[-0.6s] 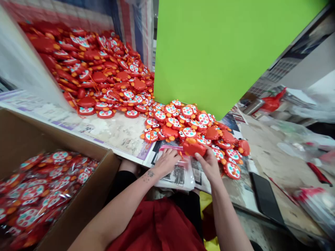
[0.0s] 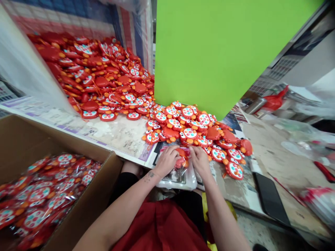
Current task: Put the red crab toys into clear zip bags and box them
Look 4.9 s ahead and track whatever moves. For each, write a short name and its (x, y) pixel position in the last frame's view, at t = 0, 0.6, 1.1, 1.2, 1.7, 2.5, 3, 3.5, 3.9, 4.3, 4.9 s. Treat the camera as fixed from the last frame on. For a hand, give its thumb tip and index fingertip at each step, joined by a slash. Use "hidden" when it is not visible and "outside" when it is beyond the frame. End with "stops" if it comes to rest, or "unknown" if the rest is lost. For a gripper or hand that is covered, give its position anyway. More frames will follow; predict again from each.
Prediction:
red crab toy: (181, 158) (176, 173) (179, 172) (179, 172) (181, 173) (179, 174) (182, 174) (58, 151) hidden hidden hidden
clear zip bag: (178, 171) (175, 170) (176, 170) (177, 170) (179, 172) (178, 173) (181, 174) (59, 147) hidden hidden hidden
red crab toy: (235, 170) (235, 170) (235, 170) (235, 170) (235, 170) (235, 170) (235, 170) (233, 168) (251, 171) (228, 158) (191, 146)
left hand: (180, 157)/(179, 157) (180, 154)/(180, 155) (175, 154)/(176, 155) (176, 155)/(179, 153) (174, 156)/(179, 154) (175, 158)/(176, 154) (176, 158)/(173, 158) (88, 151)/(71, 131) (174, 158)/(174, 158) (178, 159)/(176, 158) (179, 163)/(185, 160)
right hand: (188, 149)/(185, 149) (190, 154)/(189, 147) (189, 154)/(187, 147) (185, 154)/(181, 147) (208, 160)/(207, 158) (197, 165)/(196, 162) (199, 165)/(200, 164) (222, 166)/(237, 162) (244, 170)/(254, 168) (222, 163)/(231, 155) (193, 150)/(196, 140)

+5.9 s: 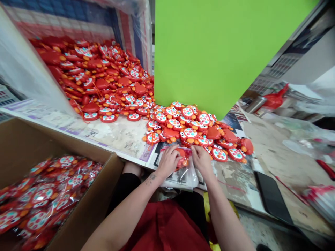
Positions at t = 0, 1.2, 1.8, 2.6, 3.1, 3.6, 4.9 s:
red crab toy: (182, 158) (179, 171) (182, 171) (182, 167) (180, 167) (76, 146) hidden
clear zip bag: (179, 169) (177, 170) (178, 169) (180, 168) (178, 168) (78, 148) hidden
red crab toy: (201, 152) (201, 152) (201, 152) (201, 152) (201, 152) (200, 153) (184, 147)
left hand: (180, 157)/(180, 158) (178, 154)/(182, 151) (175, 154)/(175, 155) (173, 154)/(173, 153) (173, 153)/(170, 154) (74, 135)/(66, 124) (177, 161)/(179, 158)
right hand: (190, 148)/(187, 149) (185, 152)/(181, 142) (228, 167)/(226, 166) (191, 158)/(189, 157) (191, 157)/(192, 155) (196, 155)/(202, 149) (186, 149)/(186, 139)

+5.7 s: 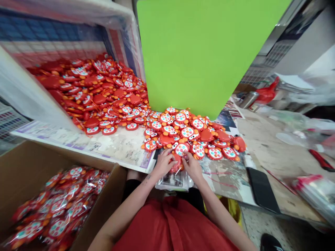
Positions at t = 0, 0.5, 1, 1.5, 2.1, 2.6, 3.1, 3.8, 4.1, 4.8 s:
red crab toy: (176, 163) (174, 172) (175, 175) (180, 177) (179, 177) (179, 177) (98, 166) hidden hidden hidden
clear zip bag: (173, 175) (174, 170) (174, 174) (176, 175) (176, 176) (176, 176) (97, 167) hidden hidden hidden
red crab toy: (182, 149) (182, 149) (182, 149) (182, 149) (182, 149) (182, 149) (175, 157) (184, 153) (188, 153) (173, 161)
left hand: (176, 162)/(175, 162) (170, 157)/(168, 152) (173, 160)/(179, 156) (171, 162)/(174, 162) (173, 162)/(172, 162) (167, 161)/(166, 165) (85, 158)/(85, 151) (171, 163)/(171, 159) (172, 162)/(172, 159) (173, 164)/(173, 165)
right hand: (184, 158)/(183, 153) (187, 156)/(185, 152) (175, 157)/(170, 150) (221, 166)/(219, 166) (187, 163)/(186, 162) (193, 164)/(190, 165) (175, 162)/(174, 153) (185, 156)/(186, 147) (190, 158)/(191, 149) (172, 152)/(168, 151)

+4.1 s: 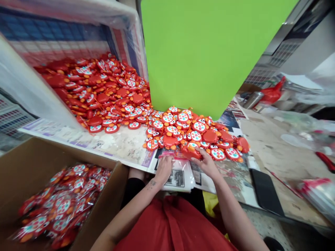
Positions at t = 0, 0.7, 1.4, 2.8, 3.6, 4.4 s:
red crab toy: (191, 152) (175, 159) (178, 161) (174, 168) (177, 170) (176, 167)
left hand: (173, 162)/(174, 158) (175, 163)/(174, 164) (176, 162)/(175, 164) (169, 156)/(169, 159) stops
right hand: (192, 157)/(192, 148) (174, 151)/(169, 150) (186, 162)/(183, 155) (185, 158)/(183, 151) (194, 148)/(192, 145) (186, 158)/(183, 155)

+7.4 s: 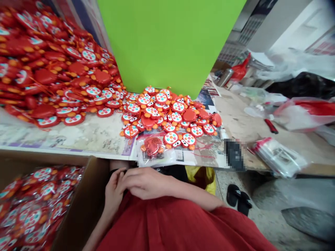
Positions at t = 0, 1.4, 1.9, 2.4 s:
red crab toy: (153, 146) (151, 146) outside hidden
clear zip bag: (153, 149) (150, 149) outside hidden
left hand: (127, 171)/(127, 166) (138, 137)/(135, 139) (48, 172)/(41, 163) (155, 144)/(153, 141)
right hand: (132, 186)/(120, 196) (156, 134)/(157, 140) (164, 146)/(167, 132) (172, 144)/(167, 131)

